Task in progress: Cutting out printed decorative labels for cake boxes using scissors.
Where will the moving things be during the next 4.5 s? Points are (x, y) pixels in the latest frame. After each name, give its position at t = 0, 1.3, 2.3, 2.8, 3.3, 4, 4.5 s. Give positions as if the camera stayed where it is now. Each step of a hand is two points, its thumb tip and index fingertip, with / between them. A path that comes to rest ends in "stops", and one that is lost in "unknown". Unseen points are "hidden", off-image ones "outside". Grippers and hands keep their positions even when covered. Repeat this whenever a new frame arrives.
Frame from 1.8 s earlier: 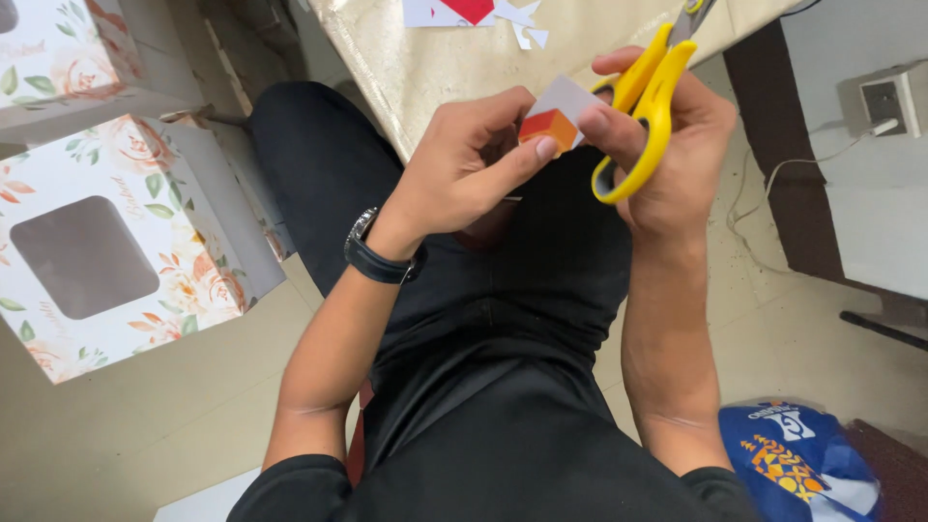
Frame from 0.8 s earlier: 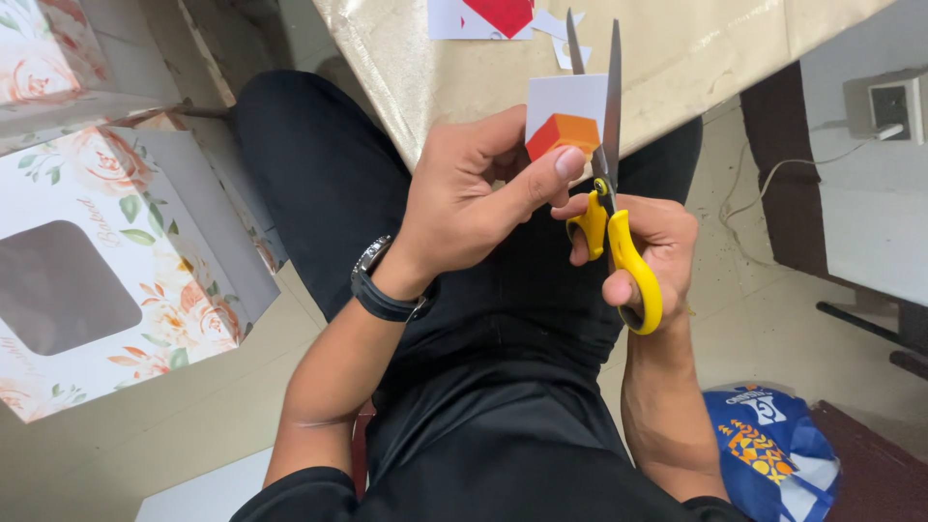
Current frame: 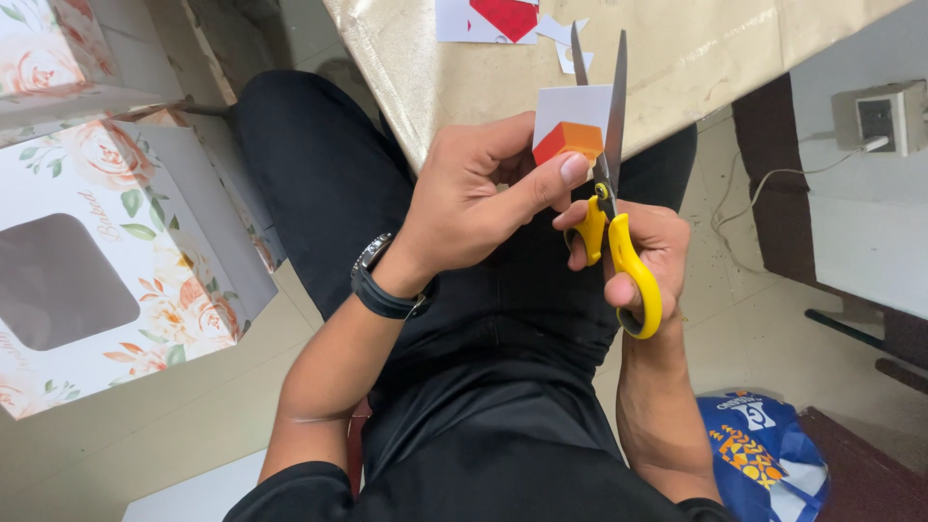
yellow-handled scissors: (605, 199) (606, 199) (709, 149) (717, 121) (720, 152) (623, 263) (618, 280)
orange toy-brick paper label: (571, 128) (576, 132) (555, 191) (576, 146) (580, 182) (584, 179) (603, 215)
left hand: (576, 167)/(579, 168) (578, 171)/(576, 174) (548, 217)/(531, 213) (567, 170)/(537, 186) (574, 203)/(577, 199) (576, 195)/(578, 197) (602, 223)/(599, 224)
right hand: (623, 299)/(570, 219) (613, 301)/(577, 228) (606, 204)/(618, 155) (604, 173)/(631, 145) (608, 197)/(625, 162) (630, 363)/(588, 269) (633, 388)/(583, 288)

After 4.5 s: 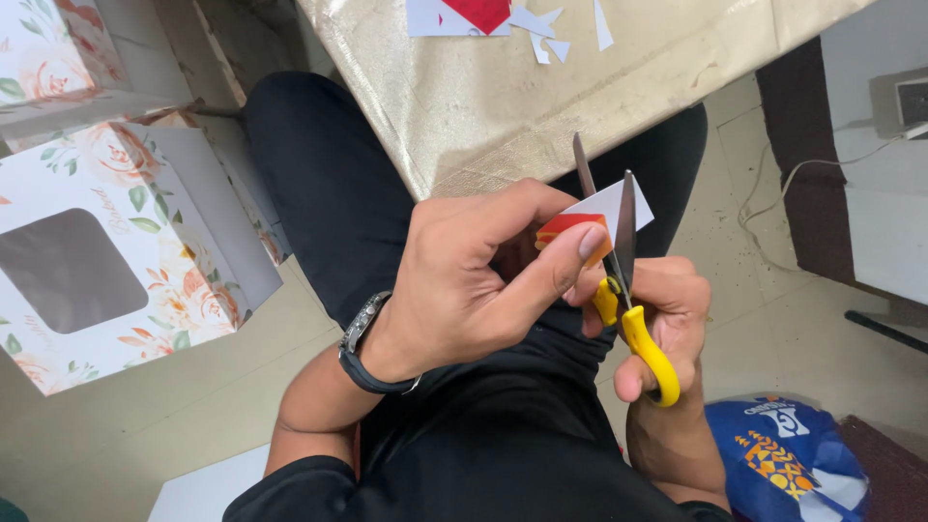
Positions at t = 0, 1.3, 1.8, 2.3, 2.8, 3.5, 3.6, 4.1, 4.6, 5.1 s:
yellow-handled scissors: (618, 287) (606, 292) (603, 289) (602, 197) (588, 259) (602, 265) (605, 264) (605, 265) stops
orange toy-brick paper label: (592, 223) (575, 223) (568, 221) (502, 137) (524, 174) (556, 188) (558, 190) (562, 197) stops
left hand: (590, 231)/(589, 232) (576, 233)/(574, 230) (573, 233)/(564, 241) (508, 151)/(495, 143) (543, 188)/(540, 198) (563, 207)/(556, 204) (565, 208)/(561, 204) (567, 213)/(553, 216) (567, 219)/(566, 208) (563, 222)/(558, 218)
right hand: (631, 400)/(584, 295) (615, 394)/(580, 310) (604, 389)/(583, 309) (578, 270)/(567, 236) (589, 358)/(569, 270) (623, 370)/(571, 284) (631, 369)/(570, 283) (632, 372)/(571, 282) (632, 374)/(570, 283) (621, 376)/(575, 288)

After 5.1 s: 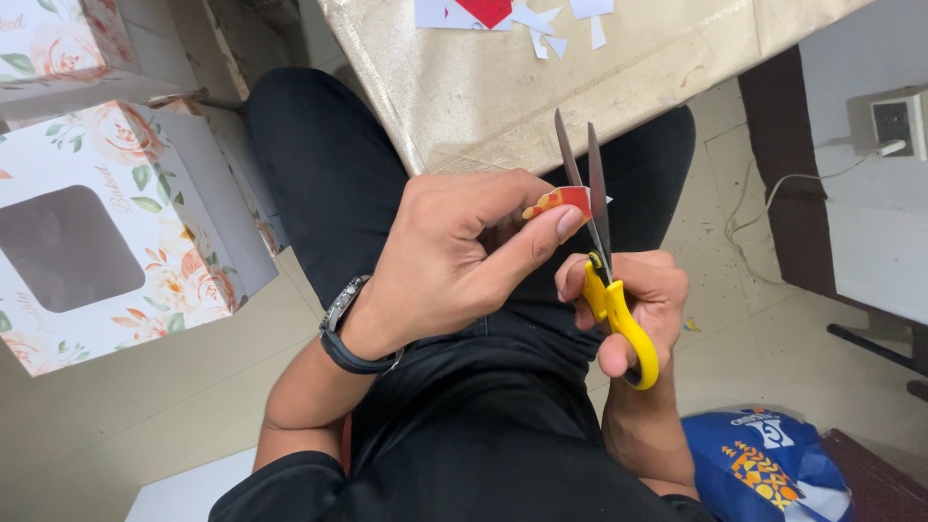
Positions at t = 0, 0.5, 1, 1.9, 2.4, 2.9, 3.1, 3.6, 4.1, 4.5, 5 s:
yellow-handled scissors: (600, 268) (592, 271) (634, 168) (791, 164) (689, 147) (648, 149) (637, 163) (617, 174) (695, 149) (849, 188) (855, 135)
orange toy-brick paper label: (563, 202) (555, 208) (527, 139) (638, 169) outside outside outside outside outside outside hidden
white paper with red brick print: (464, 13) (464, 13) (464, 13) (464, 13) (464, 13) (464, 13) (464, 13) outside outside (623, 94) (622, 192)
left hand: (569, 218)/(564, 215) (563, 222)/(557, 226) (520, 131)/(521, 163) (635, 175)/(632, 169) outside outside (477, 30)/outside outside outside (595, 105)/(607, 78) (652, 235)/(645, 224)
right hand: (619, 374)/(575, 288) (600, 373)/(565, 290) (590, 241)/(585, 222) (669, 187)/(705, 163) (639, 148)/(641, 146) (622, 144)/(622, 134) (622, 145)/(627, 130) (614, 147)/(616, 135) (658, 149)/(655, 142) (744, 194)/(759, 157) (690, 183)/(728, 149)

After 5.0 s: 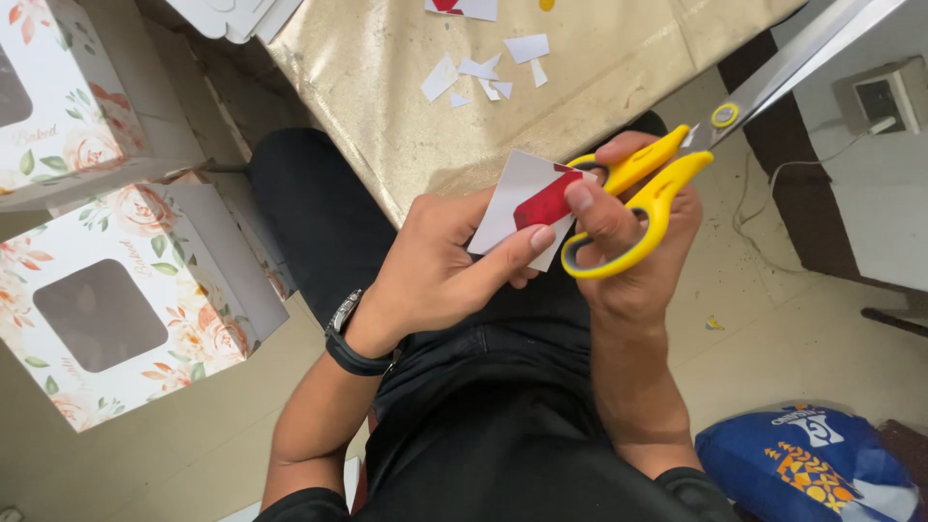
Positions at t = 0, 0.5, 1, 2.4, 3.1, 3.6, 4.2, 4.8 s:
yellow-handled scissors: (706, 133) (645, 228) (607, 289) (616, 285) (611, 278) (605, 270) (584, 234) (563, 278)
white paper with red brick print: (531, 207) (516, 209) (541, 240) (554, 250) (544, 243) (540, 239) (409, 162) (456, 220)
left hand: (546, 241)/(546, 232) (526, 218)/(538, 209) (555, 243)/(564, 236) (572, 254)/(572, 252) (558, 245)/(558, 239) (555, 243)/(552, 244) (449, 187)/(442, 160) (484, 239)/(483, 230)
right hand: (581, 192)/(612, 158) (616, 338)/(586, 226) (611, 418)/(566, 317) (624, 415)/(580, 322) (605, 397)/(582, 325) (592, 369)/(575, 307) (587, 325)/(563, 257) (581, 392)/(546, 298)

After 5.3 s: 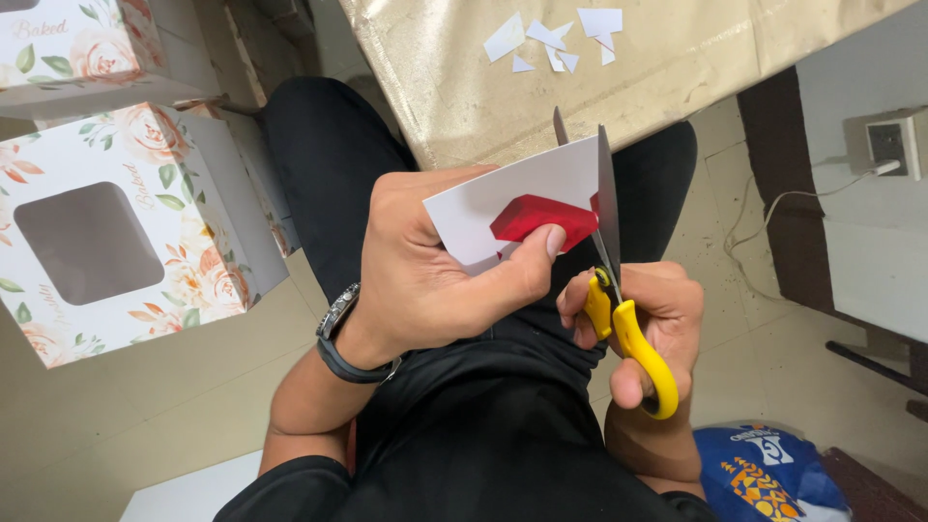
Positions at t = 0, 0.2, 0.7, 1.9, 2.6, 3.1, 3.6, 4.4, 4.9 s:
yellow-handled scissors: (609, 283) (609, 281) (607, 277) (590, 233) (601, 289) (612, 280) (620, 293) (626, 294) (629, 296)
white paper with red brick print: (519, 206) (522, 206) (517, 199) (499, 138) (517, 201) (545, 163) (565, 169) (573, 168) (587, 178)
left hand: (550, 238)/(548, 228) (553, 236)/(545, 229) (549, 233)/(546, 223) (523, 165)/(520, 170) (531, 241)/(529, 223) (568, 250)/(567, 211) (576, 227)/(566, 224) (580, 232)/(573, 234) (591, 246)/(579, 250)
right hand: (634, 406)/(573, 299) (639, 404)/(573, 300) (624, 392)/(580, 300) (592, 328)/(576, 261) (635, 402)/(587, 308) (631, 400)/(576, 304) (635, 413)/(583, 305) (636, 410)/(588, 313) (636, 419)/(591, 317)

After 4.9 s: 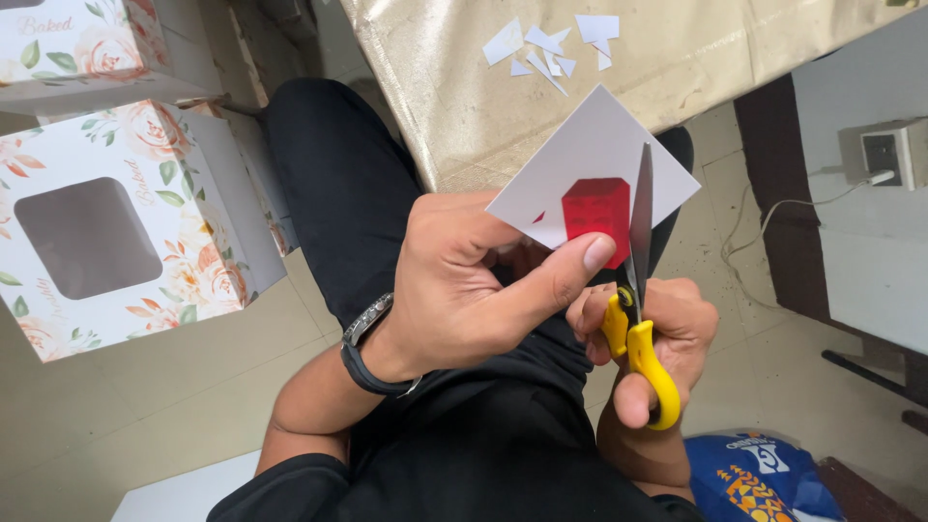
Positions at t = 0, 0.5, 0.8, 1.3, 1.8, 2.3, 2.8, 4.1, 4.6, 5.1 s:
white paper with red brick print: (594, 180) (600, 184) (598, 183) (598, 202) (595, 207) (610, 228) (603, 226) (588, 190) (611, 211) (615, 218)
left hand: (597, 248)/(585, 252) (600, 252)/(585, 263) (600, 253)/(578, 266) (589, 224)/(570, 245) (594, 232)/(571, 248) (605, 251)/(607, 262) (602, 248)/(599, 263) (578, 225)/(585, 211) (610, 253)/(611, 255) (616, 261)/(611, 270)
right hand: (638, 423)/(592, 321) (636, 417)/(583, 321) (638, 414)/(587, 318) (625, 416)/(580, 320) (628, 414)/(578, 320) (655, 423)/(577, 316) (641, 415)/(578, 320) (618, 424)/(585, 317) (636, 451)/(585, 320) (638, 446)/(586, 331)

